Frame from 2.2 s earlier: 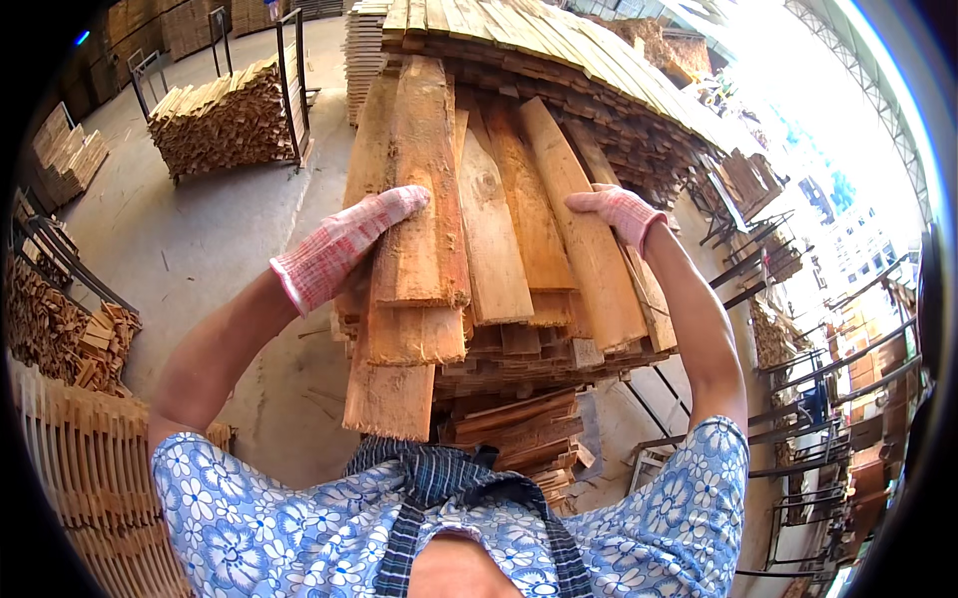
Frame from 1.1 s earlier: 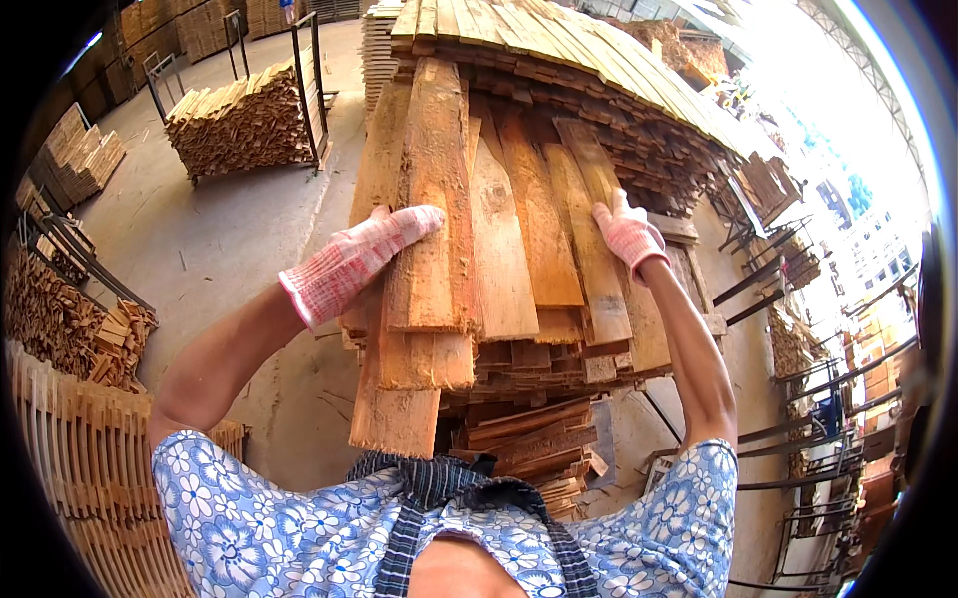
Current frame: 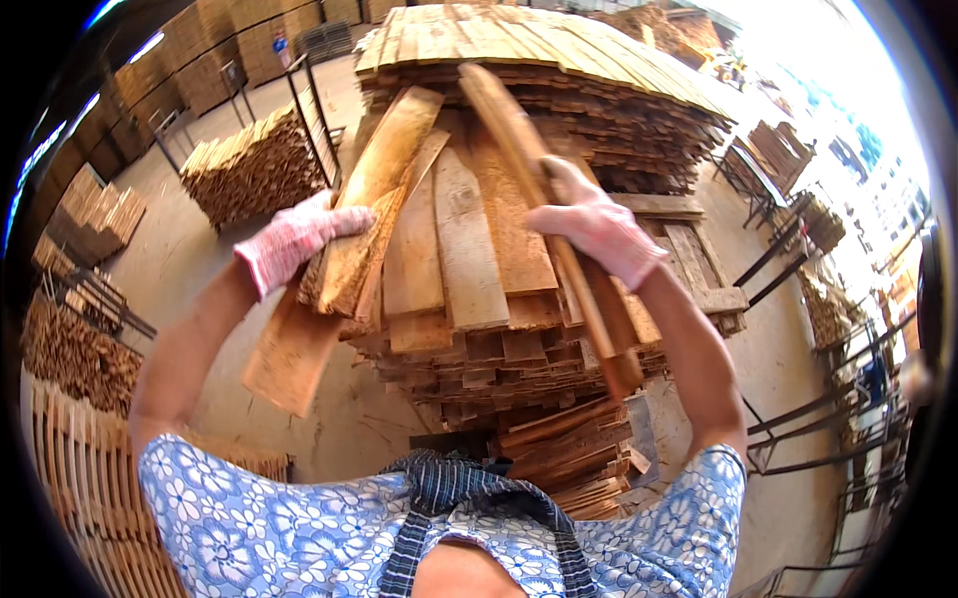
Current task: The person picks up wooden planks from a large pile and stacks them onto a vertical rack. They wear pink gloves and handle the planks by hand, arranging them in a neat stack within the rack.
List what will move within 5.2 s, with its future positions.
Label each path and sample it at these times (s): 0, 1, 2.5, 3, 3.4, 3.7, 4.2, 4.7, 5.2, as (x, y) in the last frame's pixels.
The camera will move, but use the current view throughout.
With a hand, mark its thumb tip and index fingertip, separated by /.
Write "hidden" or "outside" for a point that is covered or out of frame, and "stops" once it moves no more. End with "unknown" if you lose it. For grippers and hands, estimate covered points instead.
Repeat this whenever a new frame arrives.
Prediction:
long wide wooden plank: (322, 292) (369, 279) (306, 261) (296, 209) (409, 200) (284, 195) (307, 244) (351, 232) (407, 240)
pair of narrow wooden planks: (374, 202) (435, 241) (324, 247) (323, 203) (461, 188) (544, 190) (628, 204) (647, 224) (614, 203)
rough bark-faced plank: (551, 217) (615, 206) (611, 195) (581, 201) stops
left hand: (370, 217)/(366, 206) (462, 238)/(444, 170) (339, 204)/(320, 182) (303, 85)/(335, 80) (412, 35)/(425, 59) (351, 113)/(336, 108) (325, 262)/(347, 195) (377, 250)/(409, 192) (443, 258)/(477, 196)
right hand: (531, 219)/(547, 161) (602, 199)/(607, 181) (609, 203)/(621, 188) (423, 176)/(431, 155) (445, 137)/(454, 141) (556, 224)/(559, 168) (650, 258)/(652, 199) (669, 289)/(676, 229) (634, 263)/(645, 206)

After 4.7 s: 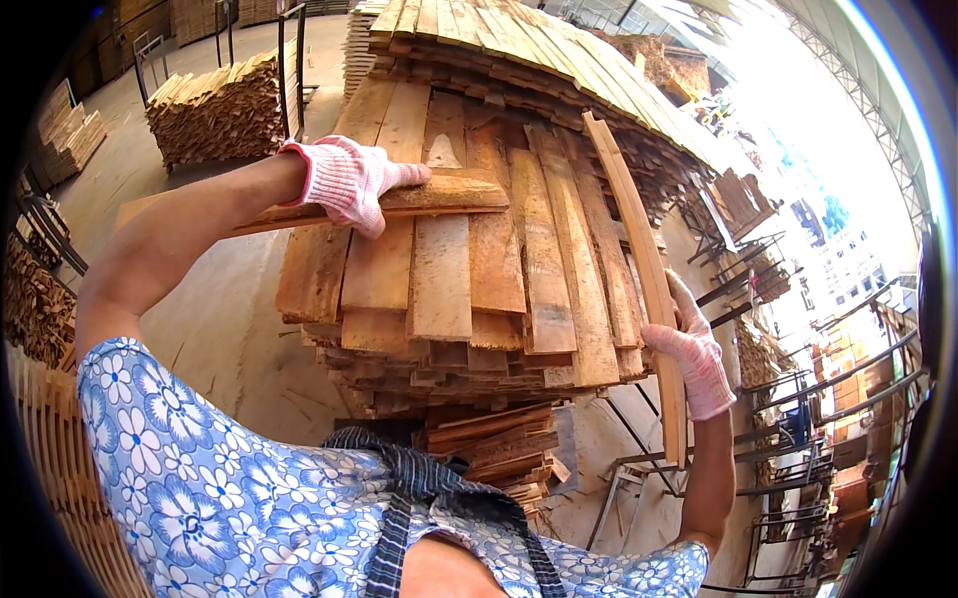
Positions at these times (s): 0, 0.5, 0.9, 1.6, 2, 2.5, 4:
long wide wooden plank: (337, 205) (398, 228) (355, 300) (341, 338) (347, 345) (443, 425) (483, 239)
pair of narrow wooden planks: (647, 269) (620, 241) (555, 162) (462, 115) (456, 114) (481, 116) (481, 116)
left hand: (365, 232)/(407, 175) (435, 256)/(478, 197) (374, 353)/(432, 276) (339, 379)/(384, 329) (343, 375)/(393, 329) (498, 453)/(490, 407) (528, 290)/(585, 262)
right hand: (651, 331)/(662, 274) (622, 301)/(637, 246) (589, 249)/(590, 184) (517, 152)/(501, 107) (515, 146)/(489, 104) (614, 237)/(619, 202) (654, 278)/(661, 260)

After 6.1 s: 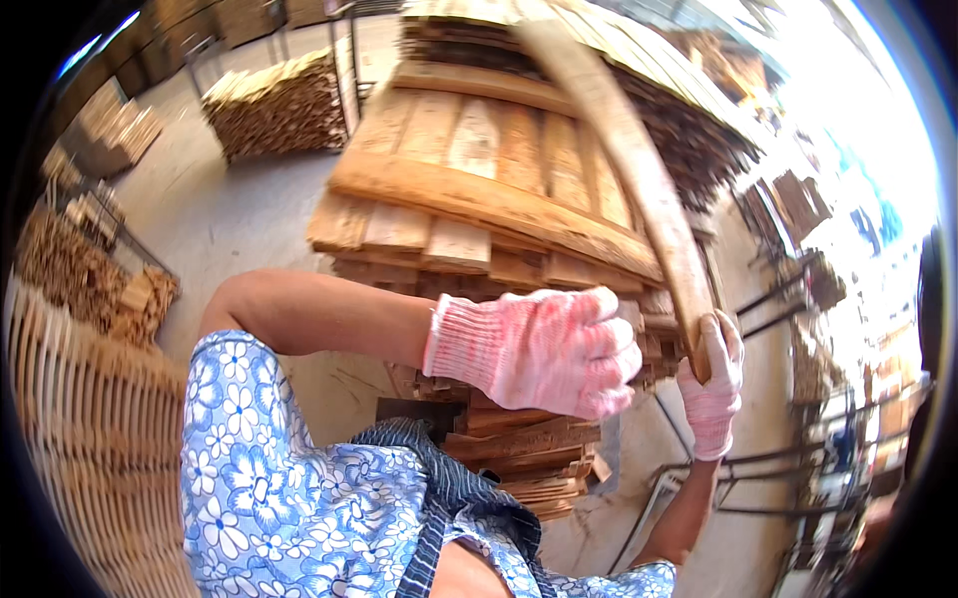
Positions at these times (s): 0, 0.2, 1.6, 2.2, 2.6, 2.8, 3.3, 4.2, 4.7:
rough bark-faced plank: (636, 172) (505, 199) hidden hidden hidden hidden hidden hidden hidden
bark-covered reddish plank: hidden hidden (526, 445) (529, 445) (524, 447) (520, 447) (519, 452) (530, 468) (582, 494)
left hand: (584, 370)/(623, 374) (527, 295)/(579, 258) (447, 462)/(446, 451) (464, 463)/(463, 430) (460, 465)/(456, 430) (461, 466)/(454, 432) (473, 460)/(462, 439) (453, 478)/(463, 446) (489, 508)/(515, 465)
right hand: (693, 364)/(706, 320) (658, 305)/(648, 259) (472, 500)/(474, 503) (490, 479)/(491, 506) (484, 480)/(480, 490) (484, 480)/(481, 486) (482, 467)/(481, 483) (478, 496)/(459, 478) (487, 528)/(472, 511)

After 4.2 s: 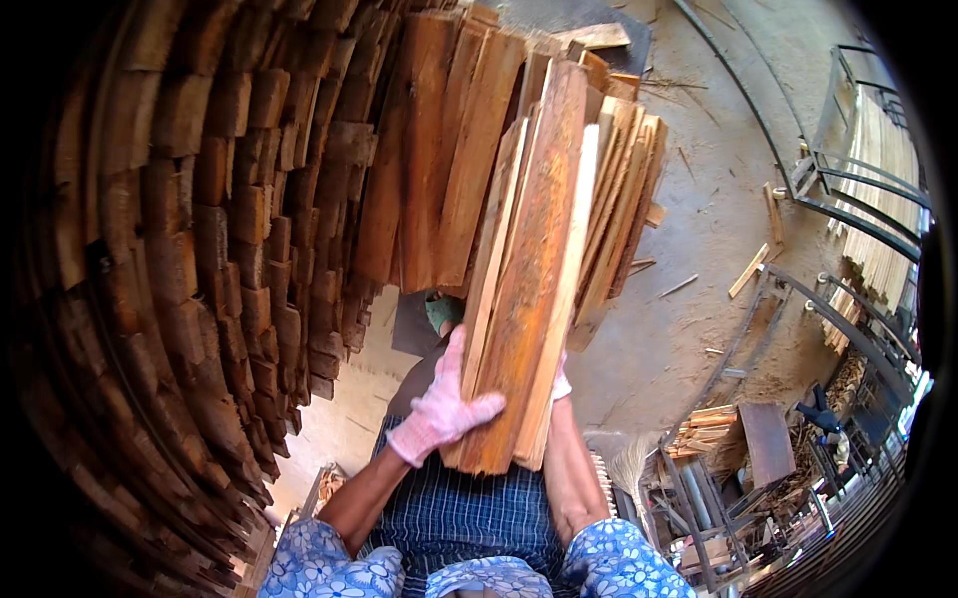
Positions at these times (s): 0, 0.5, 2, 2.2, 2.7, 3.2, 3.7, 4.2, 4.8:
bark-covered reddish plank: (531, 269) (704, 316) hidden hidden hidden hidden hidden hidden hidden
left hand: (500, 402)/(452, 333) (551, 539)/(479, 416) unknown
right hand: (561, 317)/(522, 309) (620, 419)/(579, 383) unknown

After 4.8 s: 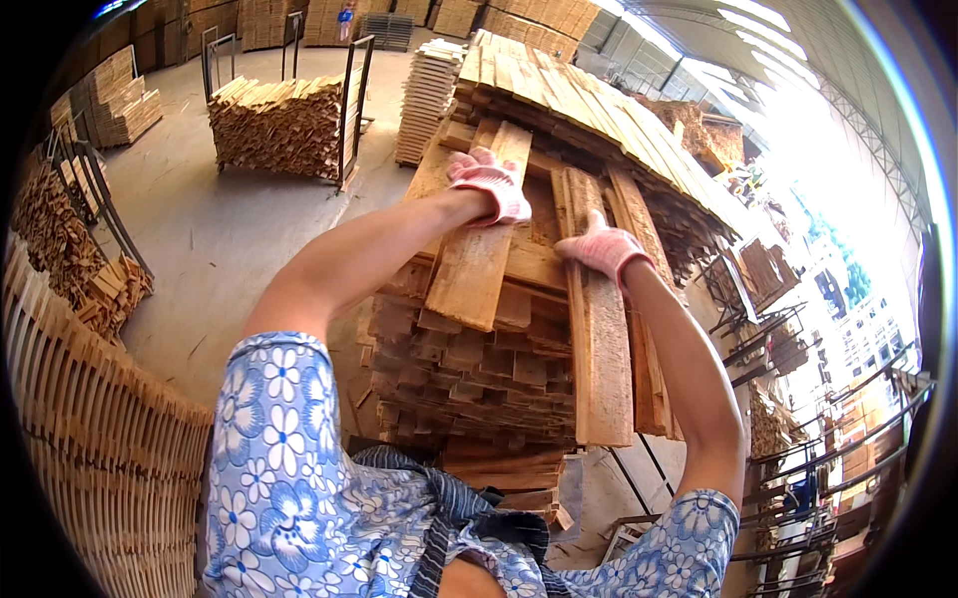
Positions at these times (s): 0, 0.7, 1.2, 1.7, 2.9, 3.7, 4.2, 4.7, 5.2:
bark-covered reddish plank: (644, 254) (644, 254) (644, 254) (644, 254) (684, 325) (645, 315) (661, 315) (654, 314) (603, 293)
orange-brown plank: (472, 232) (466, 230) (432, 225) (430, 226) (425, 213) (434, 221) (434, 182) stops
wide mottled plank: (594, 299) (596, 262) (567, 249) (507, 220) (481, 224) stops
stained yellowish plank: hidden hidden hidden hidden (538, 245) (538, 245) (549, 266) (534, 246) (528, 251)
smooth orange plank: hidden hidden hidden hidden (646, 327) (584, 285) (635, 318) (636, 312) (575, 288)
left hand: (515, 210)/(502, 172) (512, 192)/(494, 160) (491, 184)/(470, 149) (451, 159)/(452, 152) (444, 146)/(468, 143) (478, 143)/(457, 114) (571, 247)/(572, 209) (555, 219)/(542, 194) (552, 211)/(537, 194)
right hand: (560, 251)/(597, 213) (563, 191)/(591, 147) (532, 207)/(570, 183) (480, 166)/(506, 156) (648, 287)/(669, 257) (571, 211)/(588, 213) (630, 286)/(661, 267) (629, 299)/(660, 264) (573, 238)/(599, 223)

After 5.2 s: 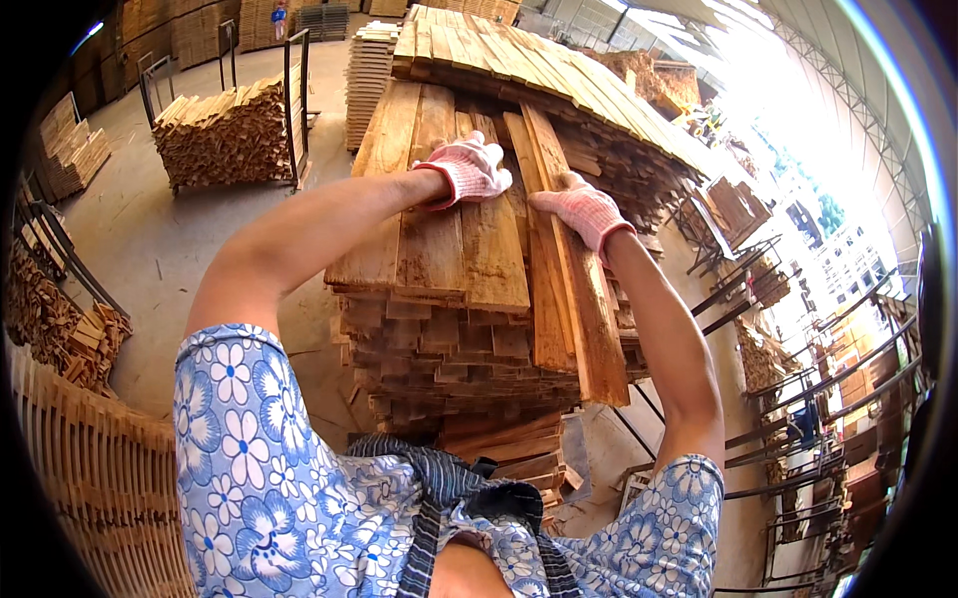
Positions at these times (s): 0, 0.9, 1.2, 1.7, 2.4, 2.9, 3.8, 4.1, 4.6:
bark-covered reddish plank: (576, 254) (608, 206) (608, 206) (608, 206) (563, 209) (580, 220) (583, 253) (579, 258) (561, 219)
orange-brown plank: (379, 172) (385, 198) (382, 203) (380, 213) (361, 214) (354, 215) (350, 224) (341, 209) (362, 182)
smooth orange plank: (546, 254) (572, 241) (557, 206) (538, 209) stops
left hand: (510, 177)/(493, 161) (396, 142)/(406, 138) (373, 153)/(399, 138) (380, 153)/(402, 136) (359, 158)/(379, 144) (363, 151)/(381, 137) (394, 144)/(383, 135) (400, 139)/(365, 120) (524, 356)/(531, 303)
right hand: (536, 202)/(561, 182) (530, 207)/(551, 180) (526, 181)/(550, 156) (511, 154)/(518, 154) (512, 152)/(516, 131) (536, 153)/(529, 133) (542, 155)/(537, 144) (537, 146)/(530, 137) (613, 322)/(620, 291)

